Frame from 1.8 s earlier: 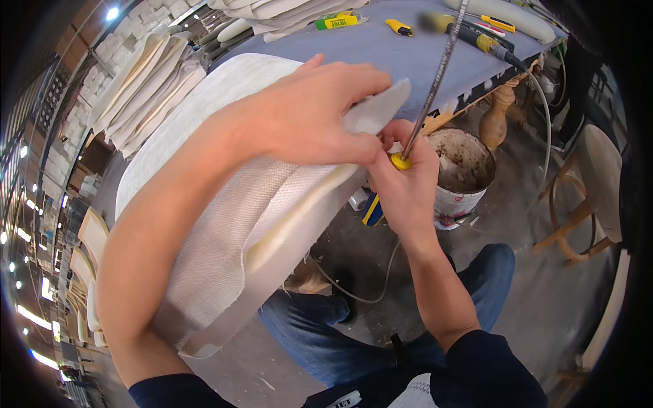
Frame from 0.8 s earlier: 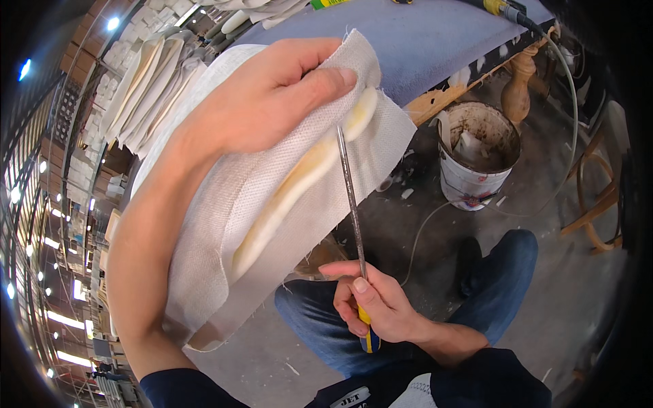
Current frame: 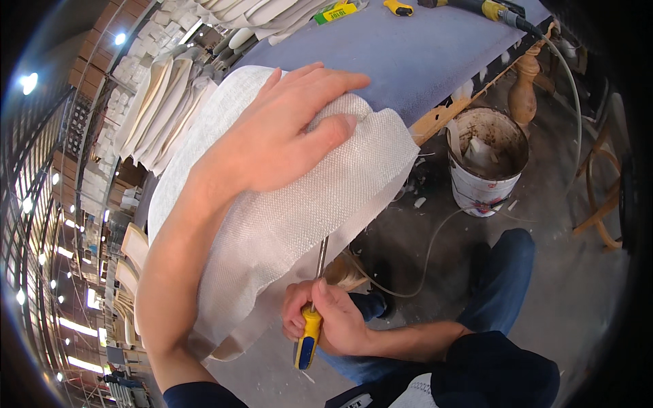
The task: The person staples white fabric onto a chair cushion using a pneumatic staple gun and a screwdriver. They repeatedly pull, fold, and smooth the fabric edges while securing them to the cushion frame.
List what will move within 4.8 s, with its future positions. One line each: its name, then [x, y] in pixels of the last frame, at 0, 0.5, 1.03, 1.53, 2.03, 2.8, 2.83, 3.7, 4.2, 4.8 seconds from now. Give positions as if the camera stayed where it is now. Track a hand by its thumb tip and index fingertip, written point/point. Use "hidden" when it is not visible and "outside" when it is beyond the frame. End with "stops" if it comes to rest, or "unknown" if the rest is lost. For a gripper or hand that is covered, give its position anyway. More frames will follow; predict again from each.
white fabric-covered chair cushion: [260, 204] [272, 218] [271, 189] [280, 191] [308, 185] [308, 193] [308, 193] [315, 183] [318, 189] [275, 197]
long screwdriver with yellow and blue handle: [314, 304] [287, 302] [271, 315] [247, 311] [248, 301] [256, 316] [256, 317] [285, 309] [279, 300] [404, 312]
left hand: [339, 120]/[357, 84] [340, 136]/[361, 91] [336, 95]/[351, 96] [341, 97]/[356, 102] [341, 99]/[352, 104] [346, 102]/[359, 107] [345, 102]/[359, 106] [342, 100]/[355, 104] [341, 101]/[355, 103] [262, 235]/[257, 155]
right hand: [320, 283]/[288, 317] [295, 276]/[269, 306] [266, 291]/[238, 298] [203, 331]/[220, 354] [202, 313]/[212, 340] [214, 337]/[215, 354] [215, 340]/[217, 356] [238, 328]/[256, 347] [239, 323]/[245, 352] [379, 307]/[367, 298]

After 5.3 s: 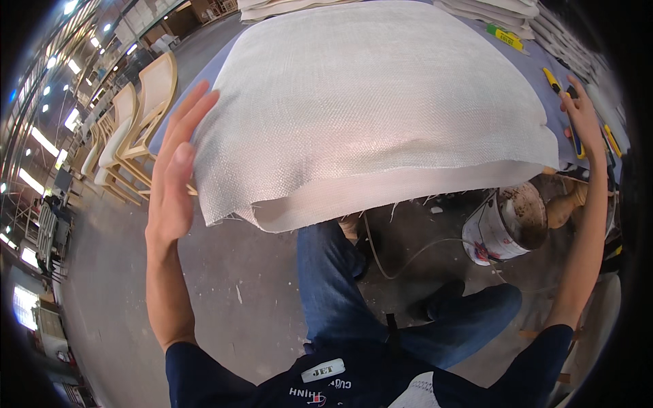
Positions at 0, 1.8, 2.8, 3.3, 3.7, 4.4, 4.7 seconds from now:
white fabric-covered chair cushion: [367, 107] [286, 99] [439, 145] [437, 48] [436, 46] [426, 44] [423, 44]
left hand: [189, 153]/[209, 98] [512, 120]/[491, 97] [471, 155]/[502, 128] [491, 190]/[505, 163] [506, 170]/[504, 157] [503, 155]/[498, 140] [496, 169]/[501, 149]
right hand: [559, 91]/[566, 79] [552, 219]/[528, 209] [475, 185]/[451, 184] [480, 207]/[467, 205] [476, 195]/[459, 224] [470, 194]/[456, 167] [471, 194]/[451, 169]

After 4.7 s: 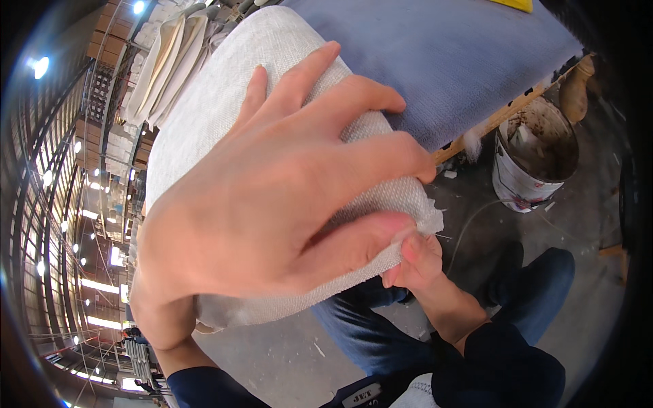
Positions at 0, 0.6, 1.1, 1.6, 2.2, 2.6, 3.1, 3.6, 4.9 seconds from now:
white fabric-covered chair cushion: [225, 117] [212, 135] [208, 145] [207, 159] [221, 216] [226, 204] [236, 205] [220, 213] [219, 212]
yellow and black pneumatic staple gun: hidden hidden hidden hidden hidden outside hidden [498, 322] [561, 342]
left hand: [383, 239]/[398, 175] [379, 248]/[400, 158] [388, 239]/[397, 165] [377, 227]/[402, 163] [381, 191]/[382, 148] [384, 183]/[385, 150] [384, 183]/[391, 134] [364, 174]/[383, 126] [369, 180]/[383, 126]
right hand: [407, 241]/[364, 224] [388, 239]/[348, 222] [392, 232]/[350, 217] [401, 225]/[356, 209] unknown

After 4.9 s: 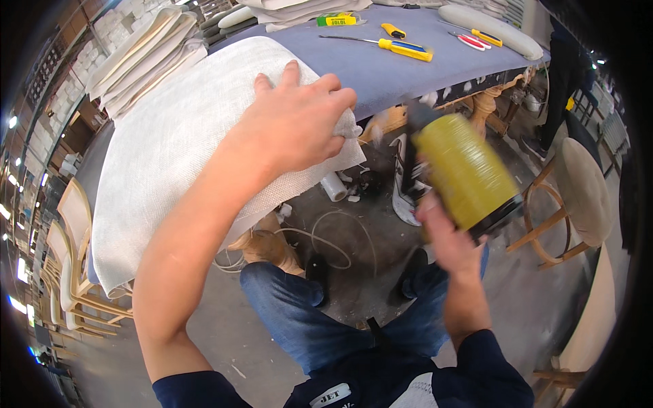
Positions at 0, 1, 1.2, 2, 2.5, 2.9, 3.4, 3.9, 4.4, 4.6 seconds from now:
white fabric-covered chair cushion: [209, 148] [226, 136] [228, 136] [213, 145] [212, 147] [214, 142] [207, 152] [200, 142] [210, 144] [212, 141]
long screwdriver with yellow and blue handle: [385, 44] [385, 44] [388, 51] [420, 248] [418, 250] [420, 252] [427, 246] [393, 227] [370, 228] [364, 232]
yellow and black pneumatic staple gun: [459, 171] [426, 44] stops
left hand: [324, 136]/[337, 106] [331, 130]/[335, 111] [330, 137]/[344, 106] [323, 132]/[338, 105] [321, 130]/[337, 105] [320, 131]/[336, 106] [325, 126]/[343, 99] [318, 124]/[336, 96] [318, 132]/[337, 103] [318, 132]/[338, 103]
right hand: [423, 205]/[427, 180] [385, 40]/[391, 32] [401, 57]/[405, 43] [417, 272]/[426, 247] [421, 274]/[420, 249] [426, 276]/[422, 253] [439, 268]/[426, 248] [406, 243]/[384, 230] [377, 237]/[358, 232] [376, 234]/[349, 253]

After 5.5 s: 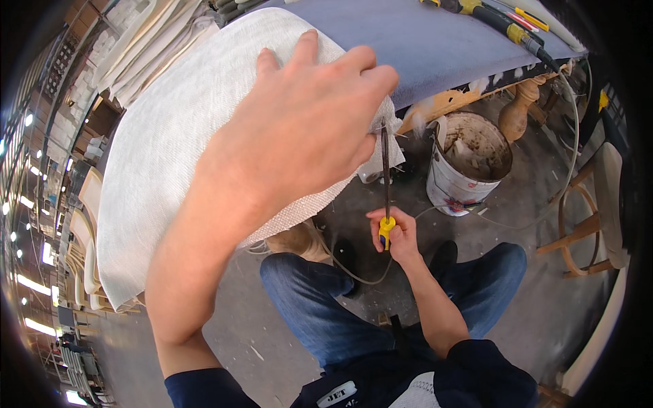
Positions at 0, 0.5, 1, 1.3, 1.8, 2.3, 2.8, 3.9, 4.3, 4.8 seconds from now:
white fabric-covered chair cushion: [209, 138] [210, 138] [213, 138] [214, 147] [217, 135] [221, 130] [213, 134] [206, 145] [213, 143] [195, 163]
long screwdriver with yellow and blue handle: [388, 220] [420, 231] [451, 192] [491, 99] [417, 8] stops
yellow and black pneumatic staple gun: [487, 15] [487, 15] [487, 15] [487, 15] [473, 7] [536, 24] [460, 209] [523, 136] [484, 2] [485, 9]
left hand: [346, 122]/[369, 86] [349, 124]/[369, 86] [349, 122]/[365, 84] [353, 121]/[367, 83] [353, 128]/[368, 88] [351, 127]/[368, 88] [349, 126]/[370, 87] [348, 129]/[369, 88] [362, 127]/[371, 85] [377, 115]/[379, 78]
right hand: [393, 228]/[370, 212] [425, 212]/[378, 229] [440, 199]/[439, 184] [478, 116]/[477, 102] outside [527, 18]/[527, 20] [412, 245]/[412, 229] [489, 177]/[501, 132] [479, 5]/outside [373, 89]/[331, 19]

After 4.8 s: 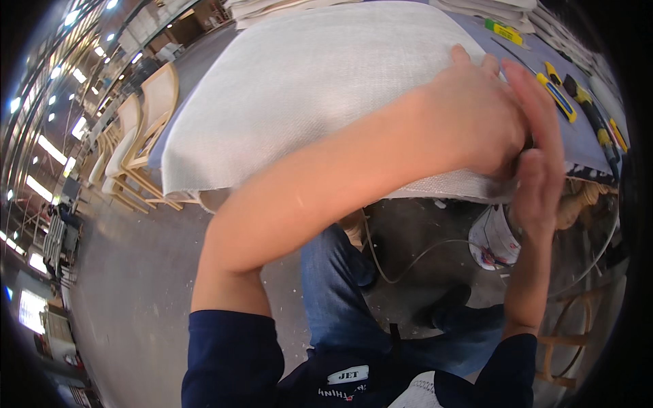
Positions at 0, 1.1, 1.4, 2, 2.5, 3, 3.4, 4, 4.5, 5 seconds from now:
white fabric-covered chair cushion: [326, 102] [385, 106] [382, 108] [380, 99] [409, 112] [401, 118] [402, 134] [418, 111] [377, 138] [393, 105]
left hand: [505, 150]/[512, 123] [342, 154]/[414, 71] [288, 172]/[361, 103] outside outside [421, 8]/[417, 0] [488, 110]/[484, 75] [463, 159]/[506, 123] [466, 83]/[476, 62] [465, 115]/[482, 74]
right hand: [532, 138]/[523, 74] [490, 112]/[450, 132] [450, 173]/[416, 209] [446, 189]/[433, 187] [420, 200]/[405, 219] [417, 188]/[400, 203] [431, 177]/[410, 200] [429, 182]/[398, 224] [441, 176]/[404, 204] [435, 188]/[400, 215]

